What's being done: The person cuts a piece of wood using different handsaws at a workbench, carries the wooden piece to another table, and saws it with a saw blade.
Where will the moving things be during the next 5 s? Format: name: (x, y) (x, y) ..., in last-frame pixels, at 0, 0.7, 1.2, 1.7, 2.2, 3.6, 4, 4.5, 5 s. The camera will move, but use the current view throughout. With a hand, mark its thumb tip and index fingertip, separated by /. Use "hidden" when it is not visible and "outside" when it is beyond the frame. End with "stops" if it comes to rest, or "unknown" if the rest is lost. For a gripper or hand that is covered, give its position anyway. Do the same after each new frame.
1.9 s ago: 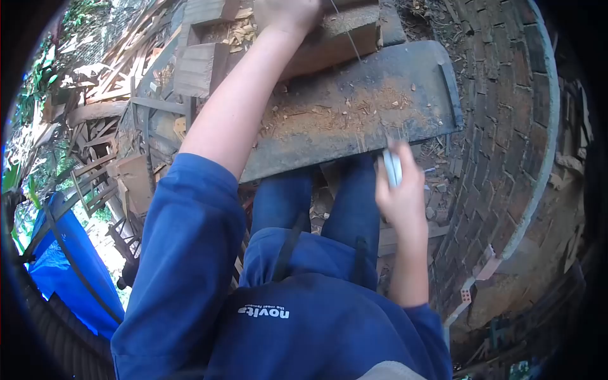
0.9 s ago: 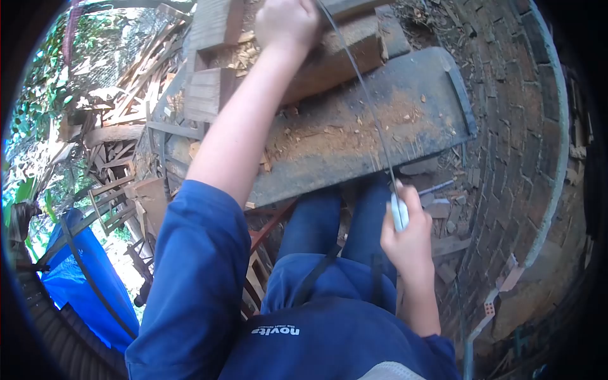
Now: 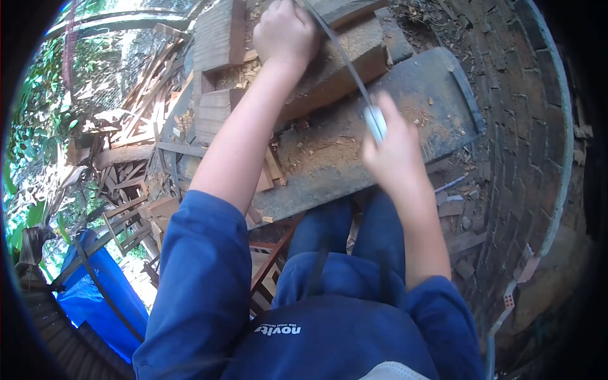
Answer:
handsaw with black handle and silver plate: (356, 78) (332, 76) hidden outside (421, 371) (421, 343) (409, 343) (390, 339) outside
short wooden stick: (328, 14) (328, 14) (328, 14) (308, 47) (296, 42) (285, 45) (282, 45) (276, 45) (274, 48)
left hand: (299, 10)/(294, 13) (310, 18)/(306, 19) (306, 18)/(298, 18) (309, 81)/(284, 50) (303, 75)/(267, 48) (292, 89)/(254, 62) (290, 92)/(278, 53) (288, 88)/(277, 56) (283, 90)/(275, 57)
right hand: (373, 132)/(374, 106) (351, 138)/(359, 114) (431, 266)/(512, 174) (440, 318)/(463, 294) (423, 308)/(432, 295) (418, 293)/(432, 281) (413, 289)/(427, 277) (412, 282)/(430, 262) (404, 285)/(419, 271)

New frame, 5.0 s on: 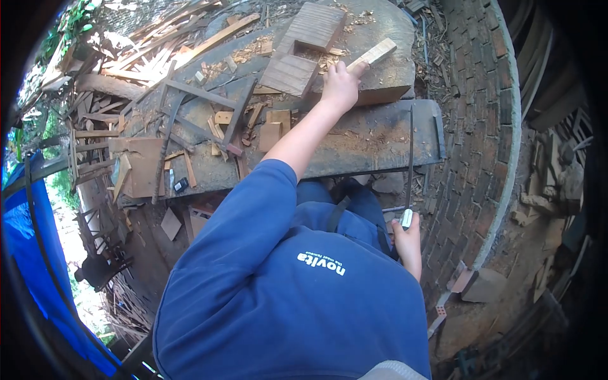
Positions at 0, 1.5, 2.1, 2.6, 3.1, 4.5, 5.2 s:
handsaw with black handle and silver plate: (410, 179) (285, 112) (288, 117) stops
wooden frame saw: (201, 94) (201, 94) (200, 95) (177, 96) (163, 98) outside (382, 18)
short wooden stick: (367, 59) (349, 55) (349, 55) (349, 55) (349, 55) (349, 55) (362, 54)
left hand: (356, 82)/(364, 64) (217, 164)/(218, 166) (231, 134)/(228, 129) (205, 129)/(204, 121) (189, 139)/(188, 125) (391, 169)/(392, 146) (352, 48)/(347, 45)
right hand: (394, 221)/(403, 215) (279, 155)/(285, 136) (305, 165)/(310, 157) (192, 118)/(200, 103) (153, 138)/(153, 118) (377, 154)/(401, 131) (427, 138)/(439, 128)

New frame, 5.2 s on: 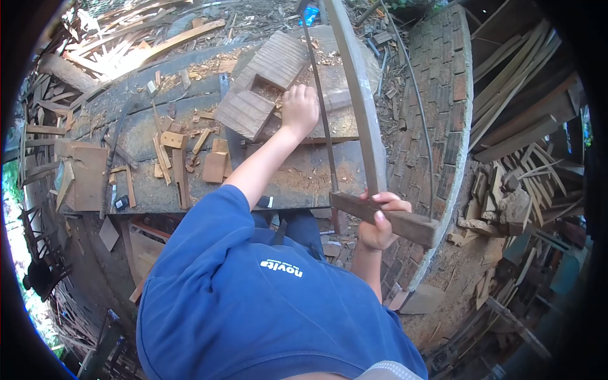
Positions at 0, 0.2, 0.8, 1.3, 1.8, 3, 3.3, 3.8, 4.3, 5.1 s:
wooden frame saw: (359, 85) (383, 97) (403, 116) (365, 141) (381, 161) (340, 206) (357, 191) (353, 209) (347, 183) (262, 142)
short wooden stick: (323, 103) (339, 106) (343, 104) (342, 105) (348, 107) stops
left hand: (314, 96)/(310, 91) (331, 94)/(329, 91) (332, 93)/(328, 92) (337, 93)/(331, 90) (338, 93)/(332, 92) (340, 92)/(334, 92) (340, 90)/(333, 90) (342, 87)/(334, 88) (341, 89)/(335, 88) (338, 96)/(338, 93)
right hand: (374, 216)/(387, 206) (386, 221)/(399, 210) (389, 235)/(402, 225) (373, 229)/(415, 216) (366, 241)/(388, 214) (362, 269)/(374, 251) (331, 292)/(344, 277) (338, 304)/(353, 289) (327, 309)/(342, 294) (321, 260)/(335, 240)

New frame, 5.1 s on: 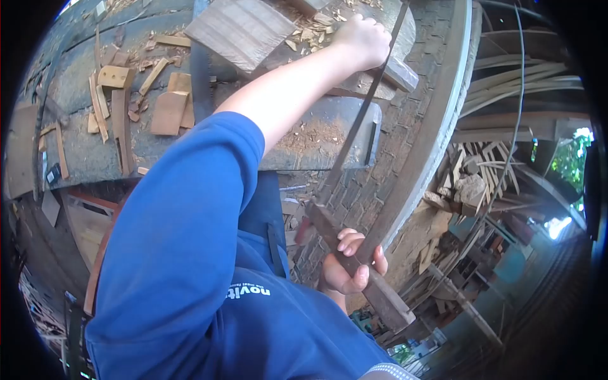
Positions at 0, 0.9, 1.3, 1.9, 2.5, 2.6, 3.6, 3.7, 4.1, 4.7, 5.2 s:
wooden frame saw: (442, 109) (430, 156) (425, 158) (453, 126) (476, 129) (480, 129) hidden hidden hidden hidden hidden
left hand: (382, 44)/(377, 41) (391, 35)/(374, 35) (393, 30)/(376, 27) (389, 8)/(376, 7) (387, 11)/(377, 6) (388, 12)/(378, 6) (386, 63)/(379, 60) (385, 62)/(377, 58) (406, 64)/(400, 40) unknown
right hand: (360, 272)/(384, 250) (386, 281)/(400, 267) (385, 300)/(400, 285) (427, 285)/(441, 262) (462, 303)/(474, 279) (471, 303)/(481, 278) unknown

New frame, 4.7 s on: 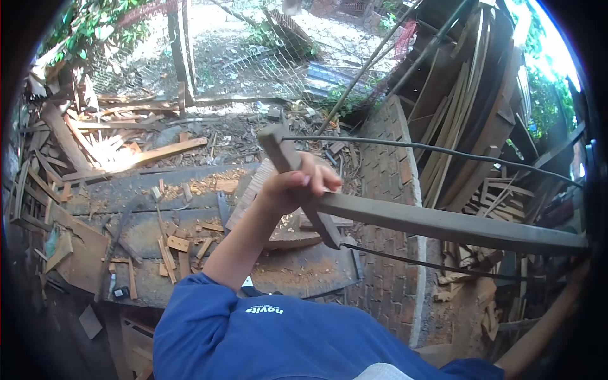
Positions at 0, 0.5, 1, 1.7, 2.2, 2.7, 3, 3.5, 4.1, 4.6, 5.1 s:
wooden frame saw: (447, 226) (400, 165) (334, 169) (352, 191) (369, 203) (362, 214) (358, 218) (351, 236) (342, 199) (350, 231) (346, 204)
left hand: (300, 177)/(300, 180) (252, 273)/(242, 253) (360, 258)/(352, 228) (388, 274)/(388, 245) (313, 213)/(309, 210) (322, 207)/(317, 207) stops

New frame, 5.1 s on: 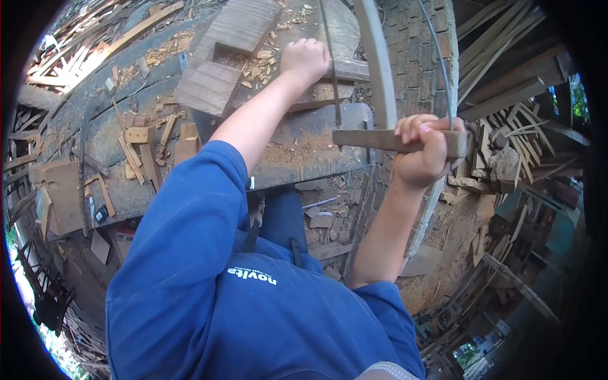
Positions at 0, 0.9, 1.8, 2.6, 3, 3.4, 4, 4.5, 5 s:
wooden frame saw: (376, 52) (368, 86) (374, 156) (374, 158) (366, 150) (382, 111) (381, 97) (381, 112) (378, 145)
left hand: (324, 51)/(318, 55) (322, 45)/(316, 52) (326, 48)/(316, 53) (333, 50)/(321, 51) (330, 55)/(320, 49) (335, 51)/(325, 47) (331, 46)/(322, 48) (329, 48)/(322, 53) (326, 33)/(321, 38)
right hand: (425, 130)/(430, 134) (375, 214)/(389, 214) (365, 306)/(373, 304) (377, 269)/(400, 258) (359, 291)/(378, 272) (412, 284)/(406, 253) (370, 81)/(383, 48) (369, 105)/(387, 63) (368, 152)/(389, 109)

